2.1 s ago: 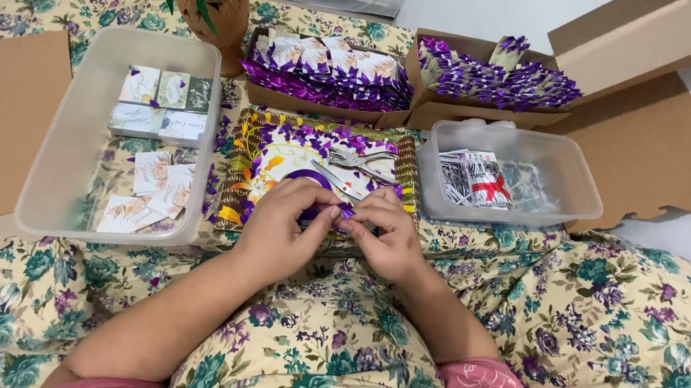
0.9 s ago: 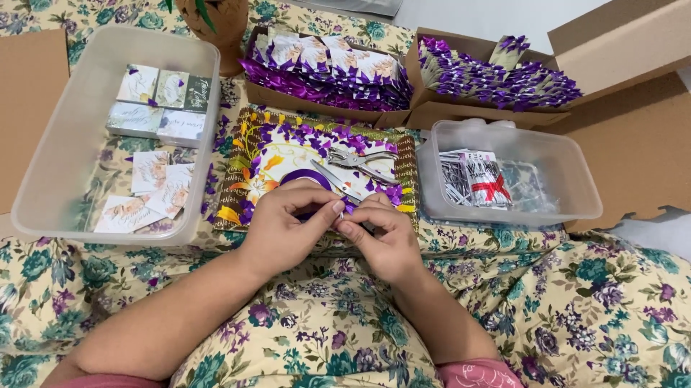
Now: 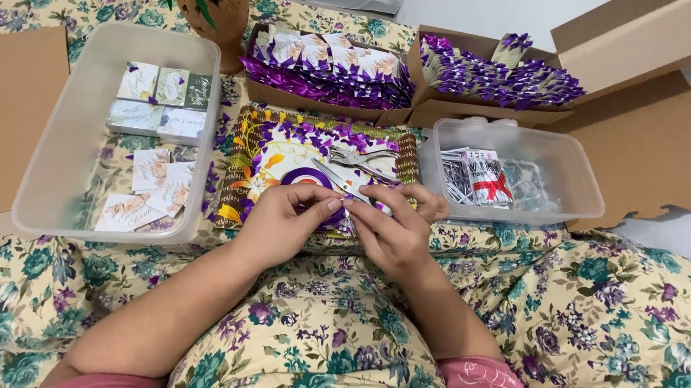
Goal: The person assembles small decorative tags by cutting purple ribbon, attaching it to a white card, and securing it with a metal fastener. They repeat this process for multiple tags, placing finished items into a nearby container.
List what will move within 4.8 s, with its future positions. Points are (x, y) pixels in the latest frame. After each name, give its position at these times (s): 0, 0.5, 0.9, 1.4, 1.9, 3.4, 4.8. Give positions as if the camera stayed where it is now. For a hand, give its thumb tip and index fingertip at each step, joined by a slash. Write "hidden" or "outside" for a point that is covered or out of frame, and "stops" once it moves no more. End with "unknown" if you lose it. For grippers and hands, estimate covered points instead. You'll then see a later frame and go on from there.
small purple ribbon bow with twist tie: (343, 203) (350, 213) (347, 213) (346, 216) (348, 213) hidden (346, 207)
left hand: (331, 206)/(340, 203) (336, 209)/(346, 204) (335, 220)/(337, 212) (336, 224)/(339, 219) (335, 218)/(340, 216) (314, 186)/(320, 189) (345, 226)/(345, 187)
right hand: (350, 208)/(346, 207) (354, 219)/(353, 209) (352, 218)/(353, 210) (350, 218)/(351, 212) (353, 214)/(350, 207) (275, 270)/(303, 291) (359, 210)/(367, 195)

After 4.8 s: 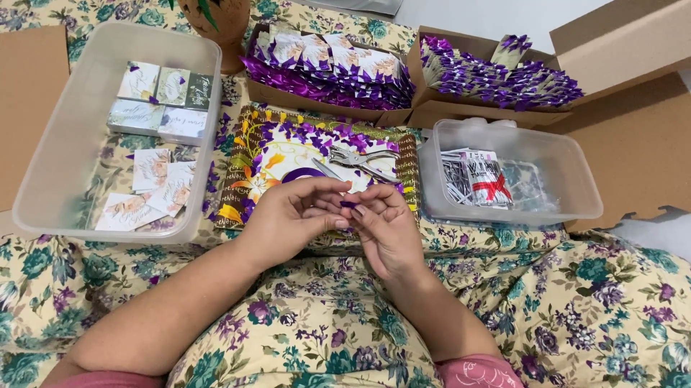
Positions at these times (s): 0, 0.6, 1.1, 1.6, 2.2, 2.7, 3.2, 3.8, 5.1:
small purple ribbon bow with twist tie: (348, 206) (343, 208) (341, 218) (348, 198) (343, 206) (344, 208) (360, 201) (357, 199) hidden
white floral card tag: (172, 189) (172, 189) (172, 189) (172, 189) (172, 189) (172, 189) (172, 189) (180, 194) (321, 192)
metal hole punch: (362, 161) (362, 161) (362, 161) (362, 161) (362, 161) (362, 161) (362, 161) (362, 161) (375, 171)
left hand: (347, 225)/(346, 186) (335, 214)/(340, 179) (333, 217)/(339, 176) (328, 191)/(337, 184) (338, 200)/(340, 198) (331, 204)/(335, 201) (160, 160)/(161, 136) (166, 216)/(179, 188) (307, 200)/(314, 187)
right hand: (360, 209)/(368, 194) (372, 216)/(366, 205) (349, 215)/(346, 212) (358, 213)/(355, 210) (344, 220)/(343, 215) (346, 223)/(347, 217) (365, 212)/(366, 205) (363, 214)/(357, 194) (366, 188)/(376, 175)

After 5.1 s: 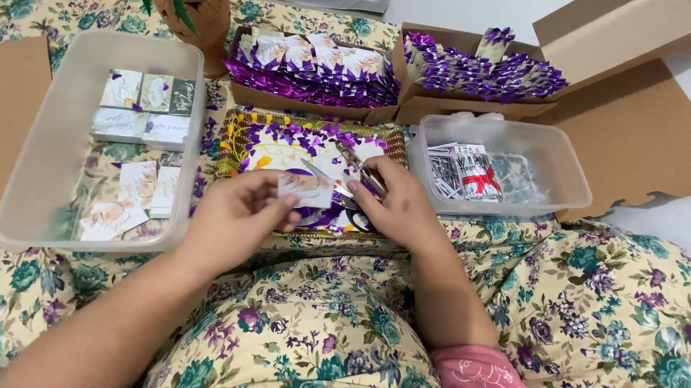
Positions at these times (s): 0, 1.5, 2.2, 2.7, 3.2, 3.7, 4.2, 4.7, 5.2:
small purple ribbon bow with twist tie: hidden hidden hidden hidden hidden hidden (349, 175) (327, 184) (322, 185)
white floral card tag: (306, 191) (306, 178) (307, 179) (296, 169) (299, 172) (304, 176) (321, 190) (320, 202) (321, 207)
metal hole punch: (360, 168) (347, 190) (347, 191) (343, 185) (341, 168) (329, 166) stops
left hand: (291, 200)/(299, 187) (312, 177)/(315, 168) (312, 180)/(314, 170) (300, 174)/(299, 164) (308, 176)/(301, 146) (312, 176)/(307, 150) (319, 188)/(316, 167) (319, 191)/(317, 174) (319, 199)/(319, 180)
right hand: (352, 186)/(362, 171) (354, 202)/(358, 189) (355, 198)/(359, 191) (344, 197)/(358, 184) (354, 187)/(340, 174) (336, 204)/(333, 202) (359, 177)/(359, 177) (333, 182)/(334, 181) (328, 183)/(330, 180)

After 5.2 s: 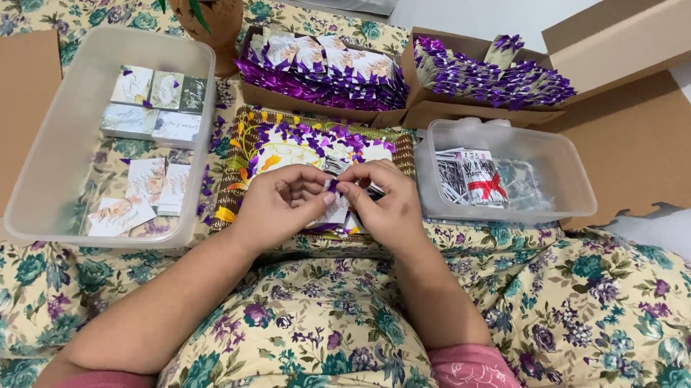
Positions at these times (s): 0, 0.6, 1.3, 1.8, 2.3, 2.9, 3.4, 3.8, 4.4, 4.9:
small purple ribbon bow with twist tie: (333, 186) (340, 193) (338, 197) (336, 199) (332, 199) (342, 199) (348, 214) (348, 217) (344, 210) (344, 209)
white floral card tag: (331, 208) (332, 208) (330, 217) (328, 218) (327, 218) (332, 217) (333, 232) (333, 235) (334, 228) (335, 227)
left hand: (329, 200)/(329, 181) (327, 188)/(328, 184) (326, 197)/(328, 194) (325, 196)/(326, 193) (324, 195)/(326, 193) (326, 197)/(331, 194) (334, 211)/(338, 210) (335, 215)/(337, 214) (333, 210)/(336, 205) (334, 210)/(337, 203)
right hand: (340, 185)/(342, 182) (368, 178)/(345, 170) (346, 191)/(335, 191) (341, 191)/(334, 180) (340, 192)/(334, 185) (366, 183)/(353, 175) (352, 201)/(359, 187) (358, 198)/(376, 199) (349, 204)/(358, 182) (352, 202)/(361, 182)

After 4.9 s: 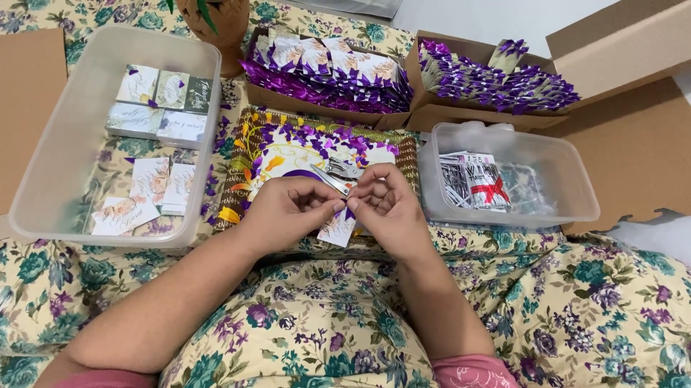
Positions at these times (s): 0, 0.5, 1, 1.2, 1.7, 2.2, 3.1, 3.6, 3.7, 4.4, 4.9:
right hand: (354, 202)/(364, 182) (350, 203)/(359, 184) (350, 204)/(348, 198) (347, 206)/(347, 192) (347, 205)/(345, 193) (342, 207)/(341, 191) (354, 204)/(350, 189) (348, 202)/(345, 198) (347, 205)/(346, 201) (352, 205)/(353, 189) (351, 209)/(367, 197)

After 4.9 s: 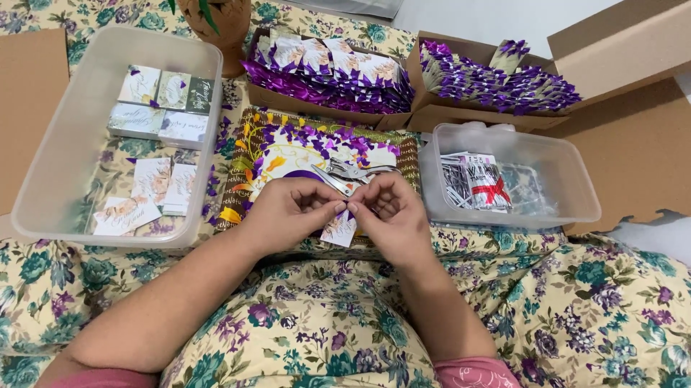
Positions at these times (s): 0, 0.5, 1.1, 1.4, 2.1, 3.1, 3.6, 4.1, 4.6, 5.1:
small purple ribbon bow with twist tie: (347, 211) (346, 208) (347, 201) (352, 200) (378, 190) hidden hidden hidden hidden hidden
white floral card tag: (339, 228) (338, 227) (344, 218) (345, 216) (361, 201) (379, 69) (381, 70) (388, 66) stops
purple ribbon spool: (303, 177) (303, 177) (303, 177) (303, 177) (303, 177) (303, 177) (303, 177) (303, 177) (310, 192) (310, 190)
left hand: (336, 210)/(341, 203) (335, 208)/(340, 201) (336, 216)/(338, 201) (333, 210)/(336, 200) (327, 190)/(338, 186) (333, 201)/(346, 196) (334, 202)/(345, 197) (279, 157)/(301, 142) (286, 162)/(303, 145) (326, 189)/(339, 177)
right hand: (352, 208)/(368, 197) (354, 210)/(349, 204) (359, 201)/(354, 202) (379, 189)/(359, 176) (400, 175)/(378, 183) (396, 76)/(391, 73) (396, 84)/(391, 79) (360, 163)/(354, 152) (339, 206)/(335, 205) (348, 190)/(352, 181)

